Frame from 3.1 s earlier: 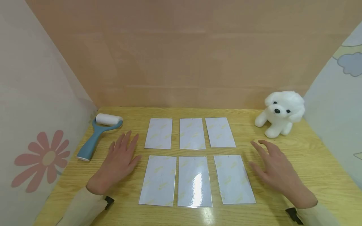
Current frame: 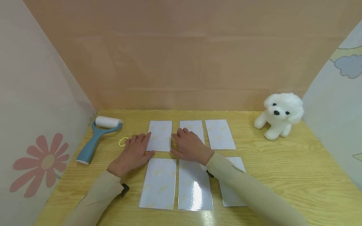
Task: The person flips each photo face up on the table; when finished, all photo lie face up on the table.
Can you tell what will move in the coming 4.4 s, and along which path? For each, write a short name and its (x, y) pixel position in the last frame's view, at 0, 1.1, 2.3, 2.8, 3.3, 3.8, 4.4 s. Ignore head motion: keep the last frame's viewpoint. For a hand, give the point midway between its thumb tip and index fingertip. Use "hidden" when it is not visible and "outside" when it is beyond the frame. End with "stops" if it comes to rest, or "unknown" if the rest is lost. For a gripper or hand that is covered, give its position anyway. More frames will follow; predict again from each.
bonsai tree photo: (160, 136) (160, 136) (159, 133) (161, 130) (167, 128) stops
left hand: (153, 143) (154, 143) (146, 129) (157, 128) (163, 130) (165, 131) (160, 128)
right hand: (175, 145) (173, 146) (170, 145) (169, 142) (170, 136) (174, 131) (176, 122)

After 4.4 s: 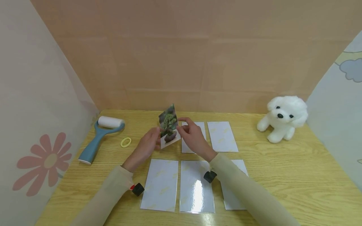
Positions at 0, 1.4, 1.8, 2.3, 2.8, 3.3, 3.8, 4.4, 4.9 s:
bonsai tree photo: (169, 127) (164, 132) (164, 134) stops
left hand: (163, 129) (156, 148) (155, 149) (155, 145) (155, 146) (155, 146) (154, 146) (155, 139) (165, 140)
right hand: (179, 124) (178, 136) (178, 139) (177, 140) (177, 140) (176, 141) (176, 142) (178, 136) (187, 134)

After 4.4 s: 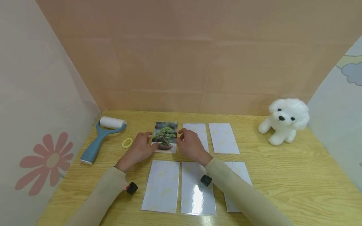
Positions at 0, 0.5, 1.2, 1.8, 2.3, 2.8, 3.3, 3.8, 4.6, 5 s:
left hand: (157, 140) (167, 140) (180, 141) (184, 145) (186, 146) (187, 148) (189, 150) (189, 145) (194, 133) (198, 133)
right hand: (180, 137) (189, 135) (198, 137) (208, 142) (211, 145) (211, 148) (211, 149) (210, 149) (204, 142) (204, 138)

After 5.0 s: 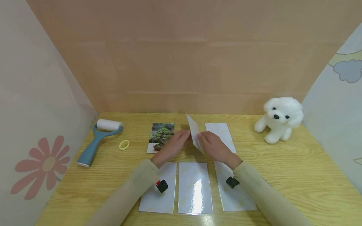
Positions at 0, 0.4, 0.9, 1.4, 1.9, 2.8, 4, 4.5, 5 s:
left hand: (194, 133) (197, 137) (199, 137) (199, 137) (188, 131) (184, 132) (186, 138) stops
right hand: (201, 138) (201, 134) (204, 133) (209, 130) (211, 127) (210, 136) (207, 142) stops

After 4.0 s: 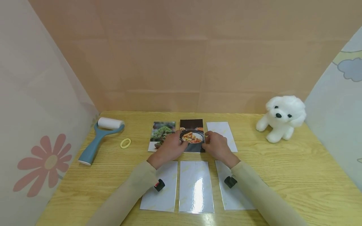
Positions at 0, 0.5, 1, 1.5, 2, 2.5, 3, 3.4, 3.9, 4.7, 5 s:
left hand: (187, 137) (187, 137) (188, 138) (188, 139) (188, 139) (188, 138) (197, 142) (205, 147) (210, 153) (214, 156) (215, 153)
right hand: (208, 141) (206, 138) (206, 140) (206, 140) (206, 139) (210, 137) (220, 140) (226, 143) (237, 145) stops

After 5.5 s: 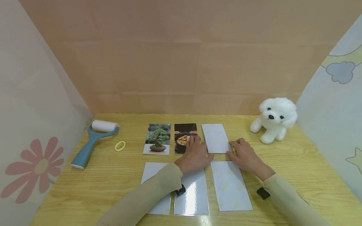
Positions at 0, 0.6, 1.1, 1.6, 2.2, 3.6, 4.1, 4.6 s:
pink flower photo: (215, 138) (216, 137) (216, 135) (217, 133) (220, 135) (219, 129) (219, 129) (219, 135)
left hand: (212, 156) (213, 149) (215, 143) (217, 144) (222, 147) (213, 141) (211, 139) (210, 143)
right hand: (233, 148) (229, 148) (225, 144) (225, 141) (226, 139) (236, 134) (237, 136) (235, 140)

